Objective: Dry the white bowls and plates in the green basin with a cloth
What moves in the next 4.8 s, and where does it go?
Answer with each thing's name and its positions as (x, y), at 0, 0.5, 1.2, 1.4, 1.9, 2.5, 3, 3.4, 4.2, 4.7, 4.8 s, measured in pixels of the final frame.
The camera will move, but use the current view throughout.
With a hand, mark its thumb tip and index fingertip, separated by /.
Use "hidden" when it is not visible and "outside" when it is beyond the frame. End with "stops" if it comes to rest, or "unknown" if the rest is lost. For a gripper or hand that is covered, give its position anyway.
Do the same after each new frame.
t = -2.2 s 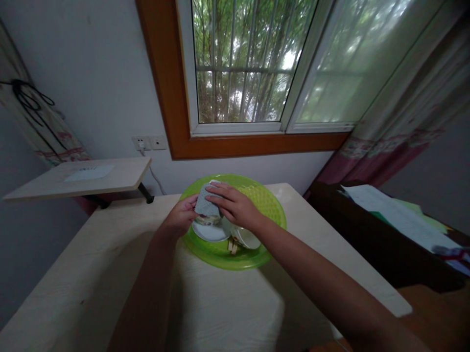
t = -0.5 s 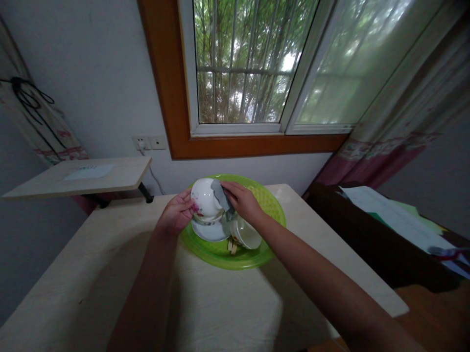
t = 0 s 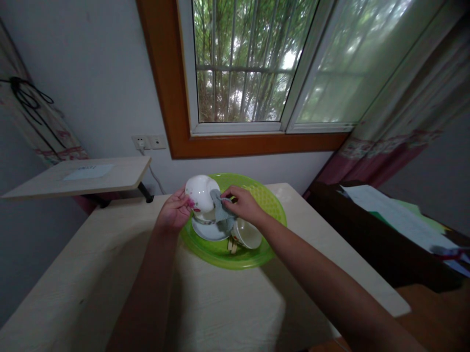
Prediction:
white bowl with pink flowers: (202, 194) (207, 197) (208, 197) (206, 195) (207, 195) (205, 195) (210, 200) stops
grey cloth: (222, 210) (223, 207) (224, 203) (223, 213) (223, 213) (221, 212) (231, 199) (230, 217) stops
left hand: (191, 196)/(192, 182) (198, 202)/(201, 185) (198, 203)/(200, 185) (196, 200)/(197, 183) (197, 202)/(198, 185) (194, 199)/(196, 184) (193, 197)/(191, 179) (194, 196)/(191, 180) (193, 195)/(190, 191) (209, 200)/(196, 183) (211, 203)/(199, 184)
right hand: (224, 201)/(222, 199) (224, 197)/(220, 195) (227, 195)/(222, 196) (223, 202)/(219, 203) (224, 201)/(221, 202) (224, 200)/(220, 200) (234, 189)/(230, 185) (230, 197)/(224, 183) (219, 199)/(222, 184) stops

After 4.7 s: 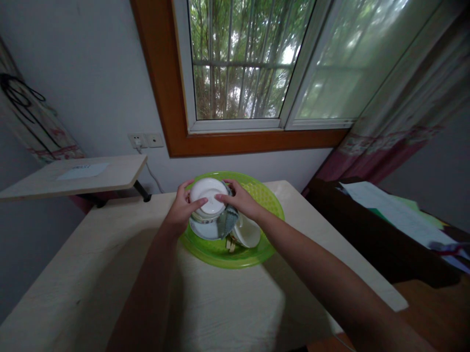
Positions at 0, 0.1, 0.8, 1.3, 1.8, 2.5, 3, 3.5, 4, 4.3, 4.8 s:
white bowl with pink flowers: (209, 198) (208, 197) (207, 197) (207, 199) (204, 197) stops
grey cloth: (227, 218) (227, 218) (224, 208) (216, 195) (225, 203) (219, 208) (217, 210) (218, 213) (216, 215) stops
left hand: (206, 199)/(194, 182) (209, 202)/(196, 183) (211, 204)/(197, 190) (214, 208)/(203, 192) (204, 199)/(194, 189) stops
right hand: (216, 197)/(222, 182) (216, 199)/(221, 181) (223, 195)/(215, 186) (214, 201)/(204, 189) (225, 189)/(217, 182) (212, 204)/(206, 200) (213, 204)/(206, 193) (215, 202)/(211, 193) (213, 202)/(209, 191) (211, 206)/(205, 194) (211, 206)/(204, 192)

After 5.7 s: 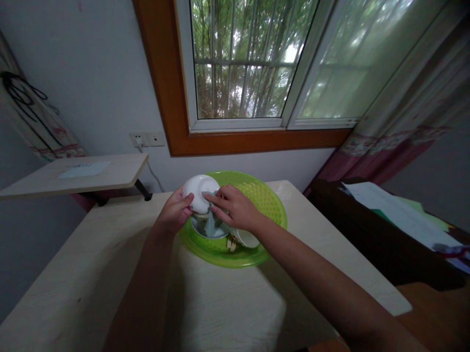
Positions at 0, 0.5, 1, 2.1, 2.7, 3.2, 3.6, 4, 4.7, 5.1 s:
grey cloth: (212, 217) (217, 218) (222, 225) (225, 238) (225, 236) (218, 224) (240, 190) (212, 194) (207, 205) (210, 202)
left hand: (196, 194)/(196, 185) (190, 192)/(195, 181) (191, 191)/(196, 184) (187, 189)/(191, 184) (189, 192)/(194, 185) (184, 188)/(189, 181) (187, 189)/(190, 183) (193, 193)/(196, 185) stops
right hand: (213, 209)/(204, 196) (218, 199)/(214, 188) (216, 206)/(206, 194) (220, 238)/(220, 229) (222, 235)/(222, 233) (220, 209)/(221, 209) (245, 175)/(244, 180) (215, 200)/(209, 197) (215, 203)/(208, 200) (219, 194)/(212, 190)

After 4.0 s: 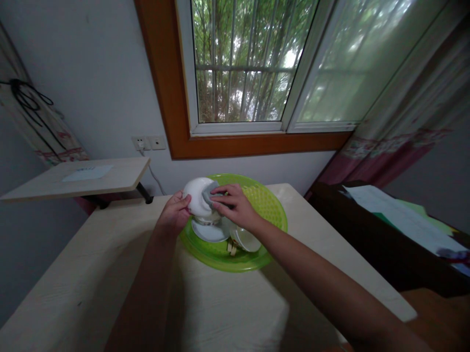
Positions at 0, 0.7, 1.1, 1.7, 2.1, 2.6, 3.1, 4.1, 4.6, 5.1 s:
grey cloth: (213, 198) (208, 209) (210, 206) (207, 204) (206, 209) (202, 204) (208, 211) (208, 201) (205, 199) (204, 202)
right hand: (215, 204)/(210, 200) (215, 207)/(209, 204) (219, 197)/(212, 193) (218, 199)/(210, 188) (215, 212)/(204, 203) (215, 205)/(210, 185) (215, 208)/(207, 203) (218, 201)/(215, 192) (215, 205)/(211, 190) (215, 209)/(207, 195)

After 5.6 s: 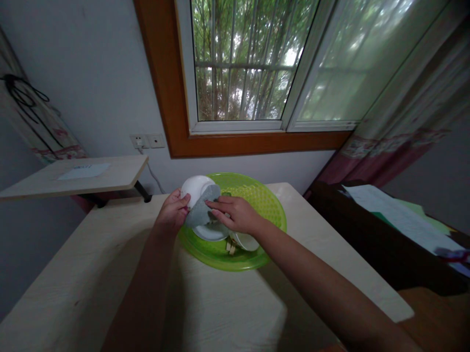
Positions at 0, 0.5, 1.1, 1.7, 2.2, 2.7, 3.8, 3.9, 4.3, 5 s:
grey cloth: (203, 206) (206, 210) (206, 208) (207, 201) (204, 196) (203, 202) (204, 205) (204, 204) (205, 204) (211, 206)
left hand: (193, 194)/(192, 188) (193, 194)/(190, 187) (192, 193)/(190, 186) (192, 194)/(190, 186) (194, 196)/(192, 189) (195, 196)/(193, 190) (190, 193)/(189, 186) (192, 194)/(190, 187) (195, 197)/(193, 189) (202, 207)/(201, 195)
right hand: (213, 212)/(205, 203) (215, 208)/(210, 205) (216, 205)/(212, 201) (217, 201)/(213, 195) (216, 202)/(211, 188) (215, 207)/(207, 195) (214, 209)/(209, 197) (214, 209)/(207, 200) (213, 212)/(204, 195) (217, 200)/(209, 186)

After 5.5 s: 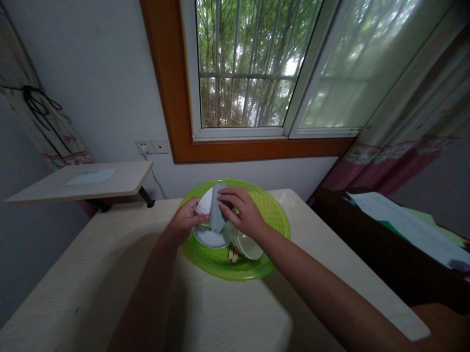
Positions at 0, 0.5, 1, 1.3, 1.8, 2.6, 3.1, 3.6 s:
grey cloth: (219, 207) (227, 199) (219, 201) (214, 206) (228, 204) (229, 205) (214, 205) (222, 203)
right hand: (222, 207)/(217, 201) (230, 194)/(222, 188) (225, 205)/(215, 191) (219, 211)/(208, 199) (229, 196)/(221, 188) (230, 195)/(221, 188) (219, 210)/(208, 197) (226, 200)/(219, 187)

